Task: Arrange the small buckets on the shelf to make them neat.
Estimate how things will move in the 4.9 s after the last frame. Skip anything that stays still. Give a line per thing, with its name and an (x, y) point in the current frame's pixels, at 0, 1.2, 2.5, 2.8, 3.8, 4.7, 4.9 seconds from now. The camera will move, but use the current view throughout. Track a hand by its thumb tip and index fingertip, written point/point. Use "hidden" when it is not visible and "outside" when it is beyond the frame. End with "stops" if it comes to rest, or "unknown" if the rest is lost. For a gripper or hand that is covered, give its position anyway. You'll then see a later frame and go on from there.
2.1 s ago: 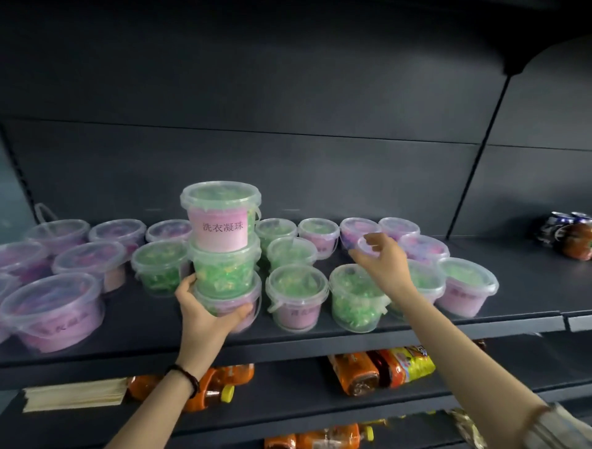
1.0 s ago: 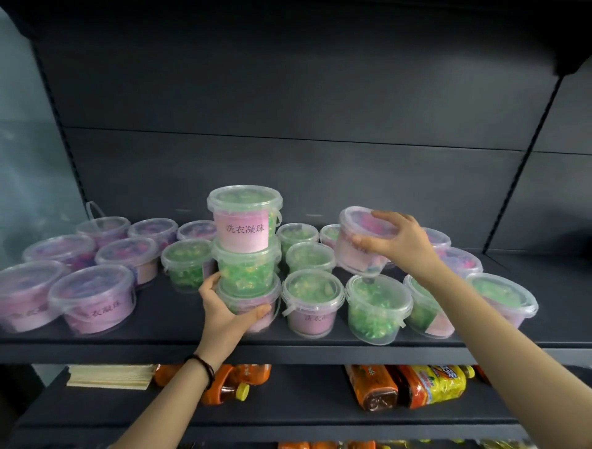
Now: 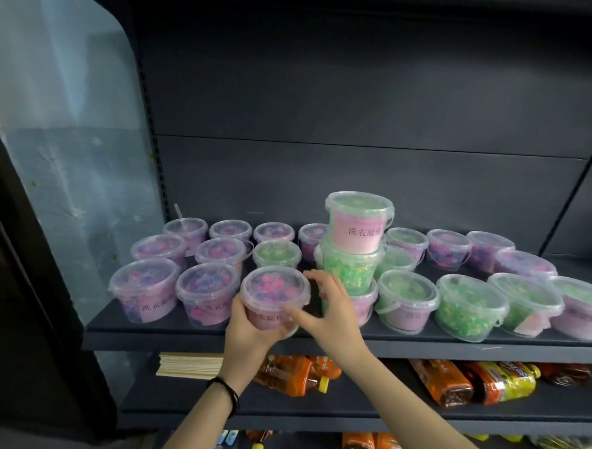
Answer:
small bucket of green laundry pods: (277, 256) (286, 256) (337, 286) (395, 303) (444, 263) stops
left hand: (299, 328)/(263, 286) (310, 250)/(272, 230) (364, 293)/(356, 254) (421, 305)/(378, 242) (388, 288)/(348, 251) (390, 289)/(353, 256) (386, 289)/(353, 256)
right hand: (284, 308)/(301, 274) (344, 305)/(386, 275) (353, 320)/(378, 262) (392, 329)/(422, 265) (450, 274)/(459, 245) (430, 241)/(450, 226) (428, 244)/(446, 231)

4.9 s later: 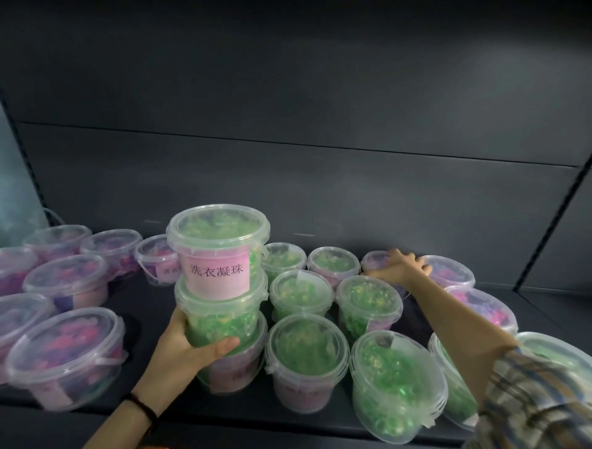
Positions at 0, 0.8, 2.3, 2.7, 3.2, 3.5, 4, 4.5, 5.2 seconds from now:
small bucket of purple laundry pods: (381, 268) (359, 315) (95, 352) (92, 347) (76, 346) stops
small bucket of purple laundry pods: (484, 312) (484, 312) (484, 312) (484, 312) (484, 312) (484, 312) (484, 312) (484, 312) (467, 311)
small bucket of green laundry pods: (194, 295) (194, 295) (194, 295) (194, 295) (193, 297) (221, 295) (225, 293) hidden hidden
left hand: (238, 352)/(210, 297) (205, 350)/(186, 293) (82, 335)/(112, 296) (78, 366)/(108, 309) (169, 299)/(171, 275) (203, 279)/(213, 274) (204, 275)/(224, 273) (257, 374)/(232, 302) (284, 361)/(245, 301)
right hand: (358, 272)/(390, 255) (326, 313)/(352, 261) (101, 302)/(112, 288) (177, 347)/(220, 327) (193, 352)/(265, 318) (209, 362)/(274, 324) (210, 360)/(274, 322) (340, 361)/(374, 346) (444, 315)/(479, 295)

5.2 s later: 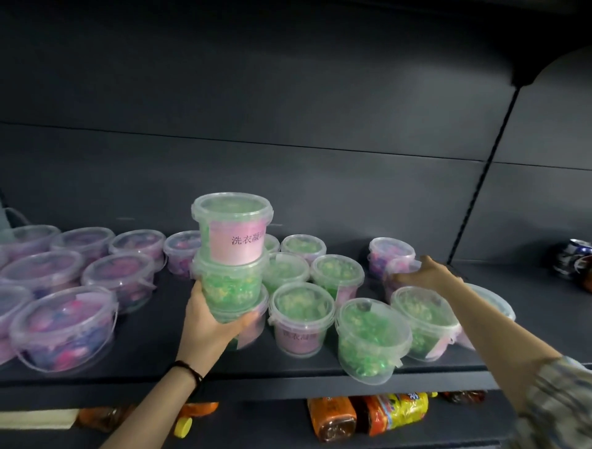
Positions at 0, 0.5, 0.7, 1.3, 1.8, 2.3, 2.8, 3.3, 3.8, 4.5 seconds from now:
small bucket of purple laundry pods: (407, 276) (393, 250) (366, 237) (144, 349) (152, 311) (160, 287) (163, 277) stops
small bucket of purple laundry pods: (389, 255) (389, 255) (389, 255) (389, 255) (389, 255) (389, 255) (389, 255) (389, 255) (387, 258) (337, 255)
left hand: (263, 315)/(227, 273) (262, 311)/(223, 268) (250, 313)/(228, 271) (153, 400)/(145, 312) (174, 333)/(137, 298) (182, 305)/(144, 285) (208, 310)/(180, 287) (253, 313)/(222, 276) (259, 311)/(219, 277) (255, 323)/(221, 276)
right hand: (388, 277)/(415, 262) (372, 249)/(401, 222) (346, 237)/(371, 205) (117, 369)/(161, 294) (202, 331)/(232, 307) (214, 324)/(255, 294) (245, 308)/(254, 295) (370, 246)/(401, 236) (368, 251)/(405, 248) (322, 250)/(372, 213)

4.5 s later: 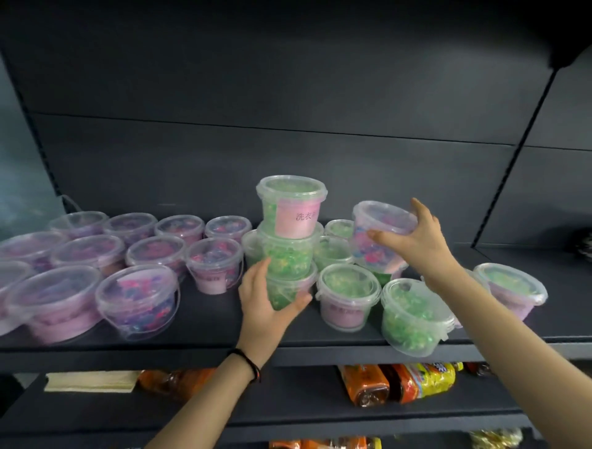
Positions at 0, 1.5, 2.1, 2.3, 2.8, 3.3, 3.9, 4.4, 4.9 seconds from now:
small bucket of purple laundry pods: (139, 299) (146, 306) (134, 317) (141, 312) (143, 303) (127, 302) (130, 302) (135, 306) (135, 306)
small bucket of purple laundry pods: (382, 237) (206, 305) (212, 303) (209, 304) (205, 304) (213, 298) (213, 298) (203, 301) (190, 302)
small bucket of purple laundry pods: (9, 292) (9, 292) (9, 292) (9, 292) (9, 292) outside outside (4, 305) outside
left hand: (310, 298)/(274, 256) (155, 314)/(149, 292) (123, 319)/(146, 302) (131, 316)/(152, 289) (140, 296)/(150, 269) (24, 315)/(45, 286) (24, 309)/(52, 279) outside outside
right hand: (369, 231)/(414, 197) (184, 319)/(214, 282) (205, 307)/(219, 279) (204, 309)/(216, 280) (200, 311)/(212, 282) (107, 323)/(112, 290) (116, 309)/(114, 294) (141, 306)/(148, 285) (135, 309)/(147, 287)

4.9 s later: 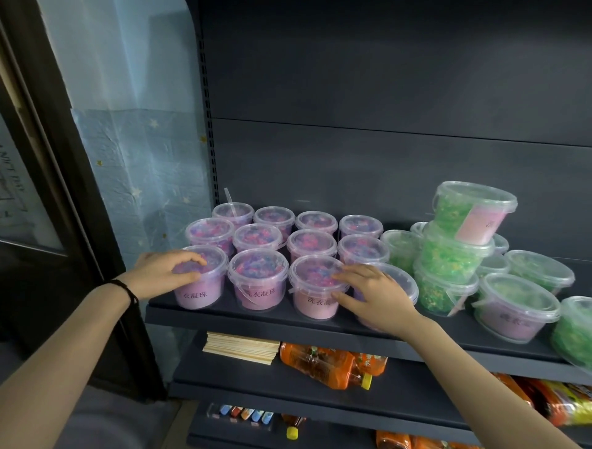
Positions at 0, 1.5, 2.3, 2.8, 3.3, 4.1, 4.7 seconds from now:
small bucket of purple laundry pods: (388, 293) (352, 267) stops
small bucket of purple laundry pods: (210, 233) (214, 229) (208, 229) (201, 227) (205, 227) (203, 226) (196, 219)
left hand: (208, 269)/(208, 264) (230, 236)/(227, 220) (222, 237)/(221, 230) (207, 230)/(210, 226) (213, 224)/(222, 222) (220, 226)/(217, 225) (216, 230)/(215, 221)
right hand: (334, 292)/(331, 275) (263, 240)/(258, 227) (235, 238)/(257, 226) (233, 236)/(266, 222) (232, 236)/(266, 227) (237, 240)/(268, 236) (238, 240)/(248, 225)

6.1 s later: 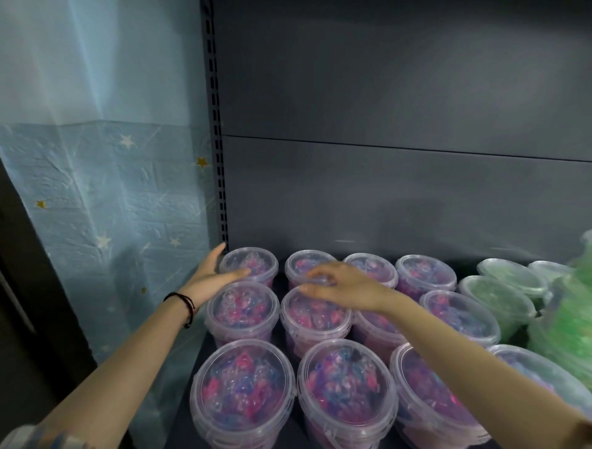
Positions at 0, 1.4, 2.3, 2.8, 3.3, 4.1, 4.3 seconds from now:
left hand: (251, 270)/(229, 245) (264, 277)/(245, 256) (315, 334)/(305, 294) (313, 333)/(304, 293) (334, 337)/(318, 288) (343, 375)/(334, 307) (346, 378)/(334, 309)
right hand: (298, 289)/(301, 278) (287, 260)/(317, 262) (301, 273)/(311, 251) (313, 283)/(302, 263) (324, 279)/(319, 266) (362, 280)/(371, 263) (359, 284)/(373, 271)

